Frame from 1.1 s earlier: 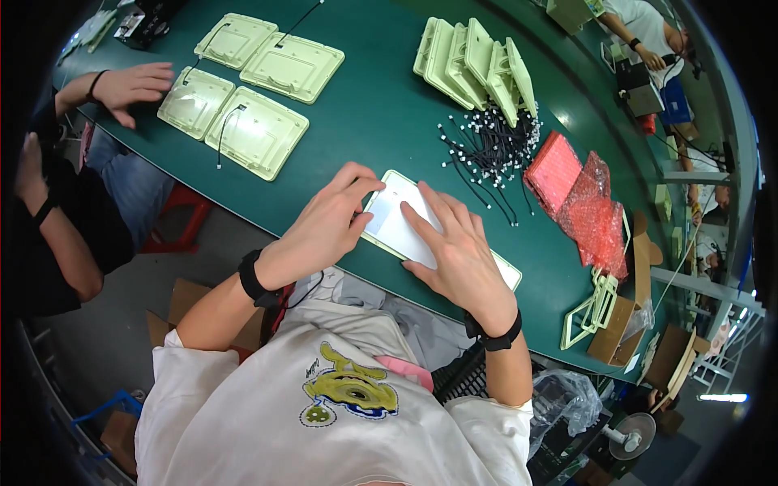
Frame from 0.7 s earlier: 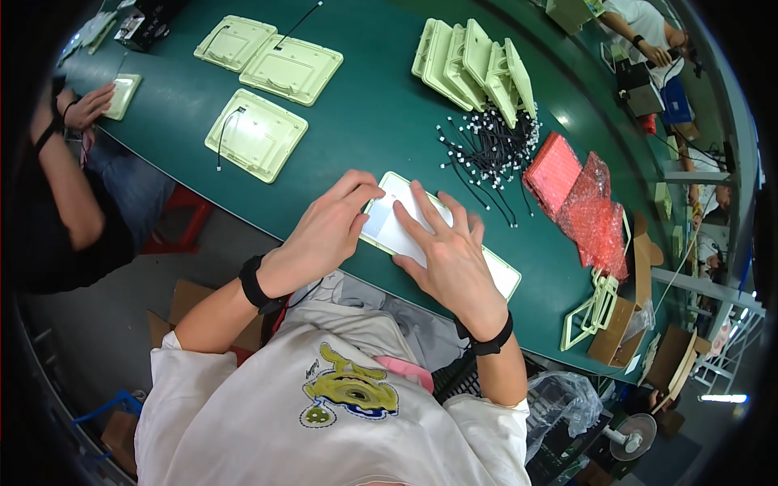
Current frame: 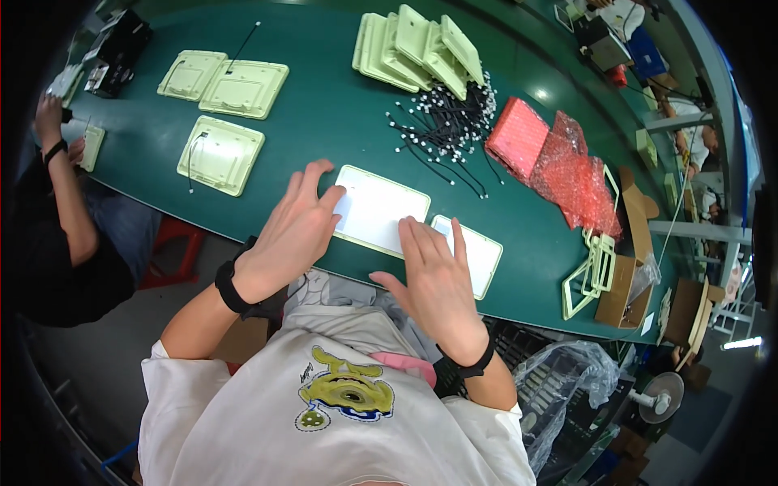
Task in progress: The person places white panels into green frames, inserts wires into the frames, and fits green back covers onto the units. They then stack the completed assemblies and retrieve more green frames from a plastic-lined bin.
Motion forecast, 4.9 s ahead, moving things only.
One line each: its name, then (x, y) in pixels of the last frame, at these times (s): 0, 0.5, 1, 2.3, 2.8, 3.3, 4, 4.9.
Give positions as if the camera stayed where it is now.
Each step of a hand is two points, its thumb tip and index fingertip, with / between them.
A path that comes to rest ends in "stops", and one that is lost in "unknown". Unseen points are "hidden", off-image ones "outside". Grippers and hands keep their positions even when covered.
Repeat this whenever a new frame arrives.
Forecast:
black wire with white connector: hidden hidden (421, 164) (478, 222) (494, 236) (471, 236) (465, 242) (466, 231)
black wire with white connector: hidden hidden hidden hidden hidden (408, 141) (409, 181) (330, 166)
left hand: (331, 216)/(345, 189) (355, 242)/(371, 205) (395, 151)/(388, 144) (443, 235)/(446, 228) (397, 145)/(392, 139) (389, 157)/(387, 152) (400, 184)/(400, 188) (351, 190)/(349, 184)
right hand: (378, 283)/(402, 227) (410, 274)/(411, 246) (446, 181)/(446, 181) (462, 233)/(459, 226) (462, 239)/(463, 232) (449, 239)/(452, 233) stops

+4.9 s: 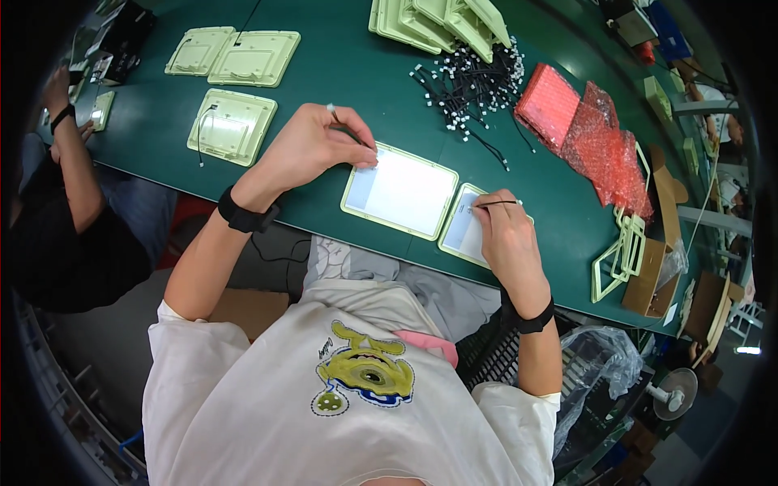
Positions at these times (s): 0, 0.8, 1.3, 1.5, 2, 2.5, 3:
black wire with white connector: (349, 131) (356, 161) (351, 173) (360, 169) (360, 160) (367, 161) (373, 161)
left hand: (372, 156)/(370, 150) (368, 163)/(373, 155) (362, 163)/(369, 157) (366, 166)/(377, 159) (368, 163)/(381, 154) (369, 160)/(387, 150) (373, 174)/(385, 157)

